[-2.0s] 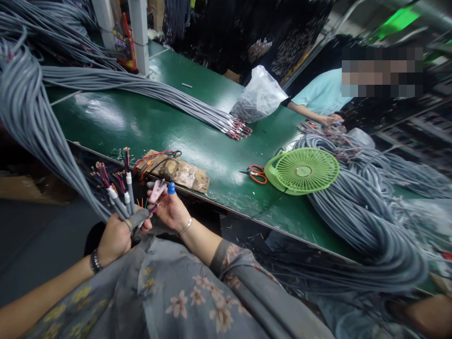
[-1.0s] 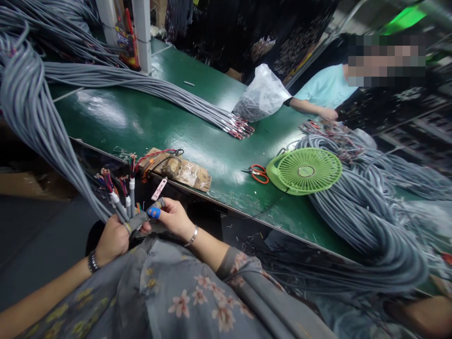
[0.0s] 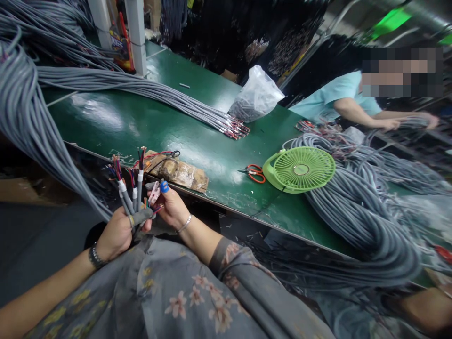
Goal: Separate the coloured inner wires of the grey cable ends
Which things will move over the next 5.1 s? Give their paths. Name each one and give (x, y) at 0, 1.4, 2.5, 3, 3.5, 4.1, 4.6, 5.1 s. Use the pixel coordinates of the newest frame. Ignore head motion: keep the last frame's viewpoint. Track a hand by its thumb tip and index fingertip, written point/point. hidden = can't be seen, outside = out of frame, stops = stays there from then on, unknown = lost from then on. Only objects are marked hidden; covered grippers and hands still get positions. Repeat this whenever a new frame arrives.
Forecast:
bunch of grey cables with coloured wire ends: (130, 203) (123, 208) (111, 210) (120, 215) (114, 213) (123, 205) (127, 205) (119, 211)
left hand: (157, 210)/(146, 224) (152, 216)/(143, 229) (142, 213)/(137, 220) (146, 218)/(143, 226) (143, 215)/(138, 221) (151, 214)/(146, 221) (153, 213)/(148, 220) (151, 217)/(144, 229)
right hand: (158, 174)/(150, 190) (164, 179)/(151, 198) (156, 193)/(149, 204) (141, 215)/(150, 211) (141, 213)/(150, 210) (160, 184)/(157, 197) (160, 176)/(151, 191) (163, 174)/(152, 191)

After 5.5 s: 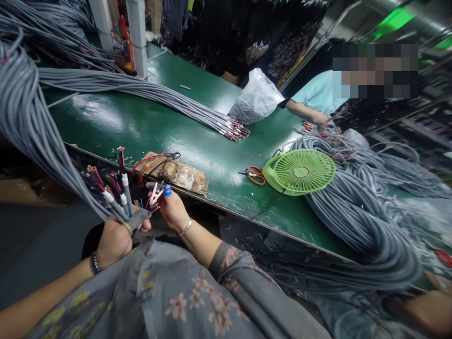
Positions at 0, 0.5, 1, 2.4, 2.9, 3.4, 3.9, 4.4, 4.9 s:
bunch of grey cables with coloured wire ends: (119, 207) (123, 211) (120, 216) (111, 215) (125, 219) (114, 214) (112, 213) (106, 208) (123, 204)
left hand: (149, 213)/(144, 219) (153, 214)/(148, 223) (149, 220)/(145, 230) (146, 218)/(137, 233) (152, 227)/(143, 237) (143, 222)/(141, 227) (145, 218)/(140, 224) (144, 218)/(138, 225) (154, 214)/(148, 221)
right hand: (163, 179)/(150, 192) (158, 176)/(152, 188) (154, 199)/(150, 209) (134, 215)/(147, 212) (133, 212)/(144, 211) (140, 213)/(147, 212) (139, 214)/(150, 213) (163, 189)/(158, 201) (162, 183)/(150, 195)

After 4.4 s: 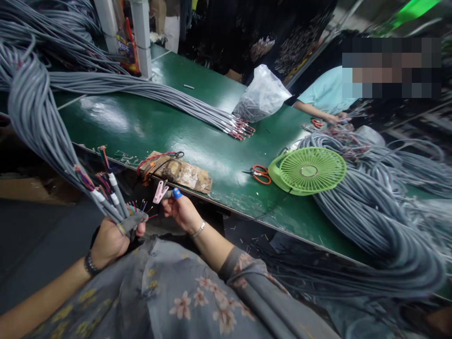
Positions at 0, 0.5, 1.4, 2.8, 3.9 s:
bunch of grey cables with coloured wire ends: (112, 205) (127, 202) (121, 204) (111, 211) (119, 209)
left hand: (148, 216)/(142, 223) (157, 211)/(152, 219) (152, 215)/(148, 220) (150, 216)/(149, 226) (153, 215)/(147, 224)
right hand: (167, 188)/(162, 200) (165, 181)/(154, 193) (162, 180)/(154, 192) (165, 181)/(159, 198) (162, 178)/(155, 189)

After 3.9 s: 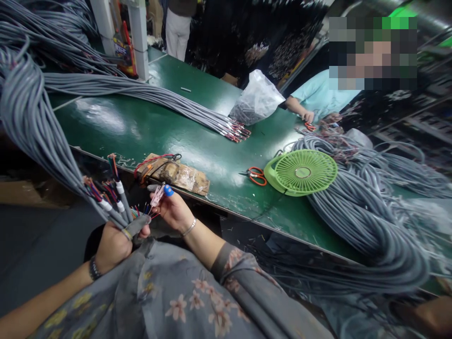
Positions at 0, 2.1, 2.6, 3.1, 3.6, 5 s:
bunch of grey cables with coloured wire ends: (116, 212) hidden (125, 210) (124, 210) (123, 211) (106, 208)
right hand: (160, 180)/(153, 191) (159, 181)/(153, 194) (157, 182)/(152, 191) (160, 179)/(152, 193) (157, 181)/(153, 190) (159, 193)/(157, 201)

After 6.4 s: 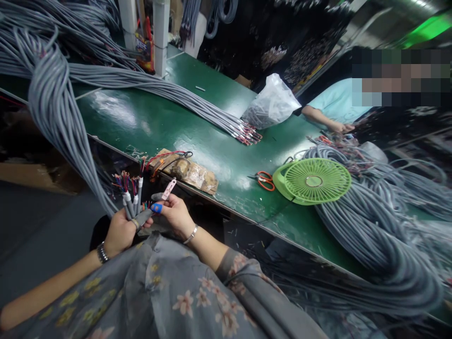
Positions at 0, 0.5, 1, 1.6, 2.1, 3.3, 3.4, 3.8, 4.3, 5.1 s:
bunch of grey cables with coloured wire ends: (130, 207) (130, 199) (138, 195) (131, 203) (125, 204) (86, 215) (106, 209) (128, 205) (132, 207) (135, 210)
left hand: (156, 212)/(143, 216) (162, 209)/(150, 215) (166, 206)/(157, 212) (160, 212)/(151, 217) (150, 211)/(145, 218) (118, 219)/(122, 219) (136, 215)/(139, 211) (156, 218)/(148, 223) (156, 217)/(148, 220) (155, 220)/(148, 228)
right hand: (147, 209)/(154, 199) (168, 181)/(162, 192) (171, 172)/(162, 184) (176, 175)/(164, 190) (163, 194)/(156, 202) (137, 230)/(135, 232) (138, 232)/(135, 233) (145, 236)/(144, 238) (144, 219)/(149, 210) (146, 211)/(156, 212)

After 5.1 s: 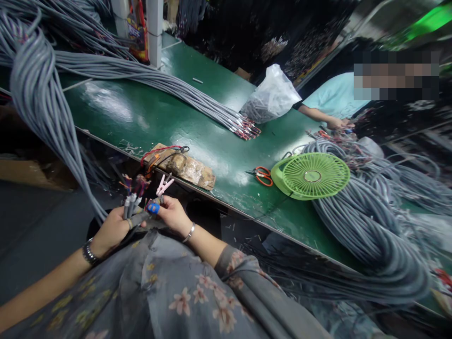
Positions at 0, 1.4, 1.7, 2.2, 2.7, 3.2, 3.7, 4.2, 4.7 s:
bunch of grey cables with coloured wire ends: (130, 207) (125, 205) (121, 205) (118, 205) (113, 200) (131, 189) (132, 192) (126, 195) (129, 193)
left hand: (150, 217)/(143, 225) (148, 213)/(143, 222) (148, 212)/(141, 220) (147, 209)/(141, 220) (146, 213)/(137, 217) (157, 209)/(150, 209) stops
right hand: (141, 208)/(152, 208) (139, 206)/(148, 205) (141, 209)/(146, 203) (140, 209)/(150, 208) (160, 201)/(154, 203) (166, 173)/(156, 183) (172, 168)/(157, 186) (166, 177)/(164, 188) (166, 172)/(158, 181)

